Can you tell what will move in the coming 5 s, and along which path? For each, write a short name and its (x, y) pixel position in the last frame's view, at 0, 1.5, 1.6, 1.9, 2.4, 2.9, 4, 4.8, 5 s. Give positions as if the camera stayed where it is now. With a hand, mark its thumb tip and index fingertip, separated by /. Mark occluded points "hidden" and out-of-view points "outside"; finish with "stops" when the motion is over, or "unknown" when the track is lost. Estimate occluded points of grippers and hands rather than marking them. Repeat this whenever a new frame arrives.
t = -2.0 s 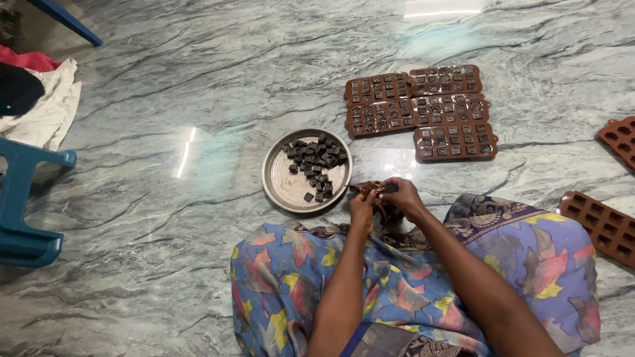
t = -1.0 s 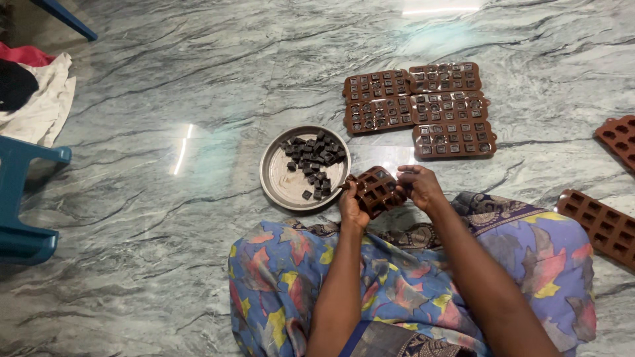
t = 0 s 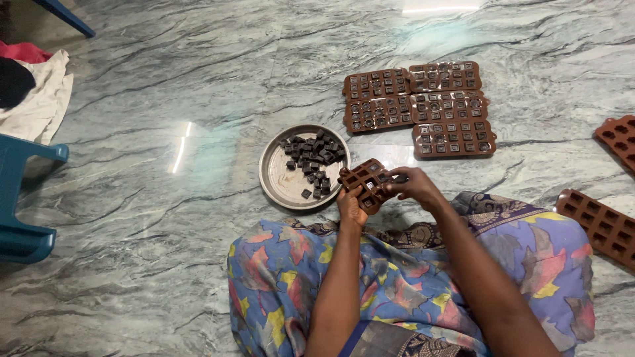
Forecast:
brown silicone chocolate mold: (368, 184) (370, 180) (367, 176) (373, 188) (376, 193) (378, 186) (379, 192) (377, 189) (371, 181)
handful of dark chocolate cubes: (400, 178) (397, 180) hidden hidden hidden hidden (401, 177) (275, 174) (275, 174)
left hand: (360, 185)/(355, 174) (377, 191)/(379, 185) (374, 189)/(375, 180) (378, 193)/(375, 183) (381, 204)/(382, 193) (383, 203)/(386, 192) (390, 207)/(384, 194) (374, 194)/(371, 187) (371, 190)/(368, 177)
right hand: (389, 188)/(387, 178) (385, 186)/(386, 184) (394, 181)/(390, 177) (400, 171)/(398, 165) (390, 187)/(392, 181) (398, 183)/(396, 180) (397, 161)/(394, 164) (408, 174)/(406, 173) (394, 173)/(390, 178)

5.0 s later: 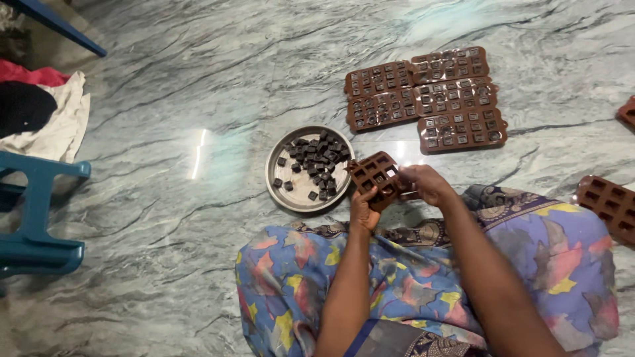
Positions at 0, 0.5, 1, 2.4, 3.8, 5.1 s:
brown silicone chocolate mold: (377, 179) (377, 178) (381, 179) (384, 185) (395, 202) (394, 190)
left hand: (377, 189)/(374, 175) (386, 188)/(384, 181) (391, 194)/(388, 186) (378, 201)/(376, 194) (364, 185)/(367, 183) (372, 186)/(371, 177)
right hand: (401, 169)/(398, 175) (401, 166)/(397, 164) (404, 189)/(406, 181) (398, 192)/(402, 195) (403, 198)/(403, 192) (403, 185)/(397, 180)

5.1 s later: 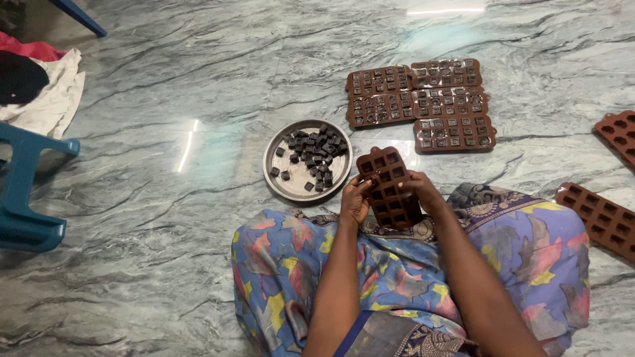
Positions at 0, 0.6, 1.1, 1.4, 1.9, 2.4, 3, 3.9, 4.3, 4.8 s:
brown silicone chocolate mold: (389, 188) (385, 190) (385, 190) (393, 192) (408, 176) (398, 168) (386, 174) (384, 178) stops
left hand: (370, 182)/(368, 173) (368, 184)/(365, 180) (368, 184)/(365, 178) (378, 182)/(379, 178) (377, 192)/(378, 186) (366, 183)/(360, 172) (353, 195)/(331, 190) (344, 180)/(333, 175) (353, 189)/(341, 185) (367, 208)/(358, 202)
right hand: (399, 183)/(393, 178) (395, 184)/(392, 175) (397, 173)/(394, 173) (403, 169)/(400, 167) (431, 158)/(434, 148) (422, 161)/(432, 151) (423, 179)/(445, 172) (412, 181)/(409, 173) (395, 181)/(398, 175) (383, 177)/(386, 169)

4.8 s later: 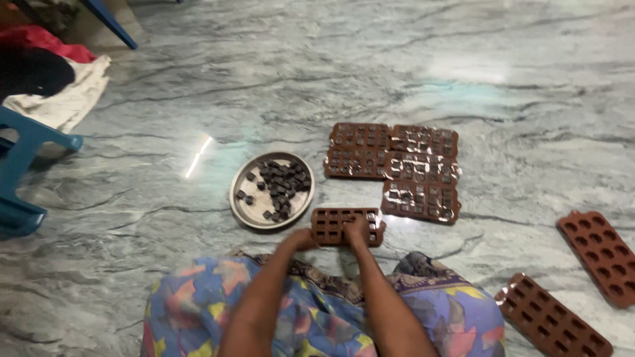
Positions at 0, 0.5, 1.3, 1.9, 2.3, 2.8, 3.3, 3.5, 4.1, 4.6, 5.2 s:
brown silicone chocolate mold: (347, 226) (356, 227) (356, 227) (349, 222) (351, 214) (355, 192) stops
left hand: (322, 249)/(317, 242) (348, 288)/(342, 287) (334, 321)/(333, 321) (321, 230)/(310, 233) (322, 212)/(323, 208) (329, 213)/(322, 197) (329, 218)/(323, 202) (331, 214)/(326, 199) (328, 208)/(328, 201) (330, 212)/(324, 200) (332, 213)/(325, 200)
right hand: (343, 222)/(348, 215) (338, 290)/(339, 287) (333, 311)/(338, 310) (362, 232)/(382, 216) (381, 213)/(384, 220) (377, 212)/(384, 200) (374, 215)/(378, 205) (374, 212)/(380, 203) (372, 212)/(380, 204) (373, 212)/(382, 203) (370, 213)/(374, 204)

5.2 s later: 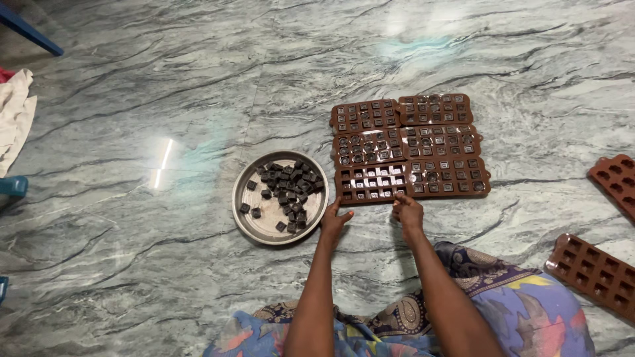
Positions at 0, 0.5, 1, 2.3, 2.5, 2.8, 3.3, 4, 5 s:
dark chocolate cube: hidden hidden (378, 224) (371, 245) (371, 245) (372, 244) (365, 242) stops
left hand: (353, 214)/(338, 198) (356, 216)/(339, 195) (358, 238)/(351, 219) (300, 244)/(298, 228) (301, 246)/(303, 237) (298, 239)/(299, 235) (303, 231)/(308, 226) (316, 227)/(315, 218) (312, 236)/(314, 224)
right hand: (393, 205)/(394, 193) (390, 206)/(393, 194) (372, 227)/(371, 217) (376, 249)/(369, 244) (375, 249)/(368, 244) (375, 249)/(370, 245) (366, 244)/(364, 243) (360, 244)/(360, 239) (373, 239)/(371, 233)

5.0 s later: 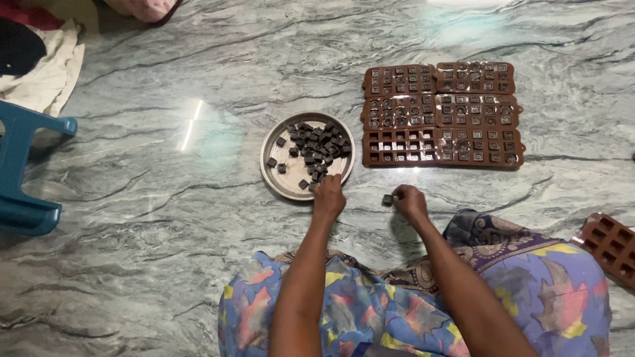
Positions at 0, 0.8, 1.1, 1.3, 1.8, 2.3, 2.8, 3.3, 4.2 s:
dark chocolate cube: (388, 200) (395, 189) (403, 160) (392, 143) hidden hidden hidden hidden (358, 197)
left hand: (335, 190)/(338, 179) (324, 188)/(317, 177) (324, 188)/(316, 177) (323, 186)/(317, 176) (330, 188)/(319, 176) (331, 189)/(320, 176) (331, 189)/(320, 176) (321, 183)/(319, 175) (354, 194)/(357, 191)
right hand: (395, 199)/(393, 193) (391, 193)/(395, 179) (396, 165)/(398, 159) (390, 148)/(390, 139) (391, 147)/(388, 144) (386, 144)/(385, 143) (386, 148)/(387, 148) (388, 154)/(387, 150) (359, 200)/(356, 192)

